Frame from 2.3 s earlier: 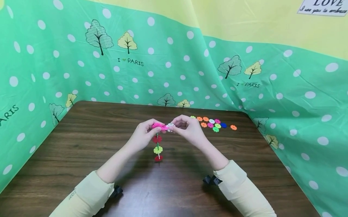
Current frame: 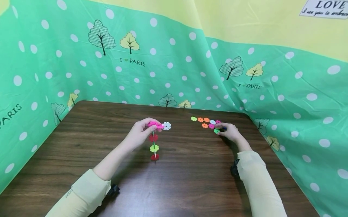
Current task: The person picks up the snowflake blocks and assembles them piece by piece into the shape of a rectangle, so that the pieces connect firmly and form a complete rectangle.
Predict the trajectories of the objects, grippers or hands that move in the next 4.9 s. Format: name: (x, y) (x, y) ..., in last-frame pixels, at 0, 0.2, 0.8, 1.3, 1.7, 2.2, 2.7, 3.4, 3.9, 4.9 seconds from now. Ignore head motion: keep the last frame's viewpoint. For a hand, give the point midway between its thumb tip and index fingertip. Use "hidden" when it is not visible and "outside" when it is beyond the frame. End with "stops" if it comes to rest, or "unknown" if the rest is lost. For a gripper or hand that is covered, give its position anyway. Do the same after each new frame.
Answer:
green snowflake block: (216, 131) (217, 131) (217, 130) (213, 127) (211, 122) (208, 116) (198, 114) (182, 119) (174, 124) (172, 126)
right hand: (222, 130) (222, 130) (221, 130) (219, 127) (215, 122) (211, 116) (203, 114) (188, 117) (180, 121) (178, 123)

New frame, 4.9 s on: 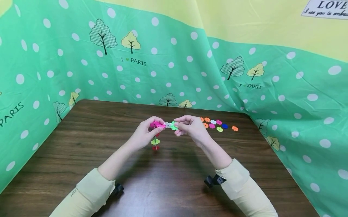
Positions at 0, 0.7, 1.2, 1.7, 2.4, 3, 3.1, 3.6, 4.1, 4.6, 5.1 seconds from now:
orange snowflake block: (206, 125) (206, 125) (206, 125) (206, 125) (206, 125) (206, 125) (206, 125) (205, 125) (205, 126) (202, 124) (200, 118)
right hand: (180, 123) (182, 122) (197, 118) (210, 118) (214, 122) (212, 126) (212, 126) (211, 125) (211, 126) (208, 125) (207, 119)

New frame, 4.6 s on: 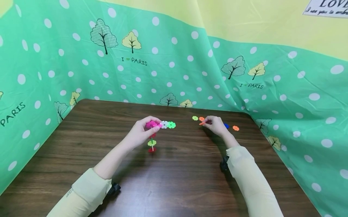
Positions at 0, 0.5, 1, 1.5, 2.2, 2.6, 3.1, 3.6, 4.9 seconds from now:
multicolored snowflake block assembly: (153, 136) (153, 135) (153, 135) (153, 135) (154, 136) (155, 137) (154, 139) (152, 140) (164, 139)
orange snowflake block: (202, 124) (201, 118) (197, 116) (191, 118) (182, 123) (180, 125) (176, 127) (175, 129) (177, 122)
left hand: (165, 126) (165, 126) (165, 126) (165, 126) (167, 127) (168, 127) (168, 128) (167, 129) (170, 131)
right hand: (209, 124) (207, 119) (203, 116) (196, 118) (187, 125) (185, 126) (181, 130) (180, 131) (183, 123)

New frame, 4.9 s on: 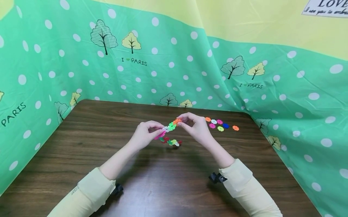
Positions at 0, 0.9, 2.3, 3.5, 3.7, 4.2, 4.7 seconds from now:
multicolored snowflake block assembly: (164, 139) (169, 144) (172, 148) stops
green snowflake block: (171, 127) (167, 135) (162, 136) stops
orange snowflake block: (177, 122) (167, 131) (163, 133) stops
right hand: (183, 122) (175, 131) (194, 125) (225, 127) (226, 128) (225, 129) (221, 125)

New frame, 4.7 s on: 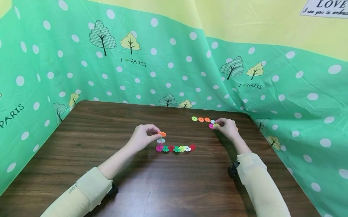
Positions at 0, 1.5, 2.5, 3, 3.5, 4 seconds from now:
yellow snowflake block: (216, 126) (182, 129) (170, 137) stops
right hand: (221, 125) (187, 127) (174, 135) stops

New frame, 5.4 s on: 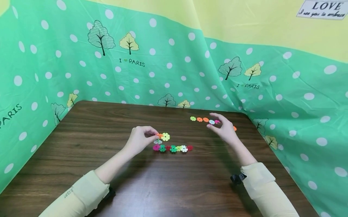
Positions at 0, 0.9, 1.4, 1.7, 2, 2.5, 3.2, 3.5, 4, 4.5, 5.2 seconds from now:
orange snowflake block: (234, 128) (234, 128) (233, 128) (231, 130) (230, 131) (230, 130) (220, 120) (216, 116) (206, 113) (193, 119) (176, 132)
right hand: (215, 120) (237, 126) (237, 129) (237, 130) (236, 131) (235, 130) (225, 119) (221, 115) (210, 113) (196, 119) (180, 133)

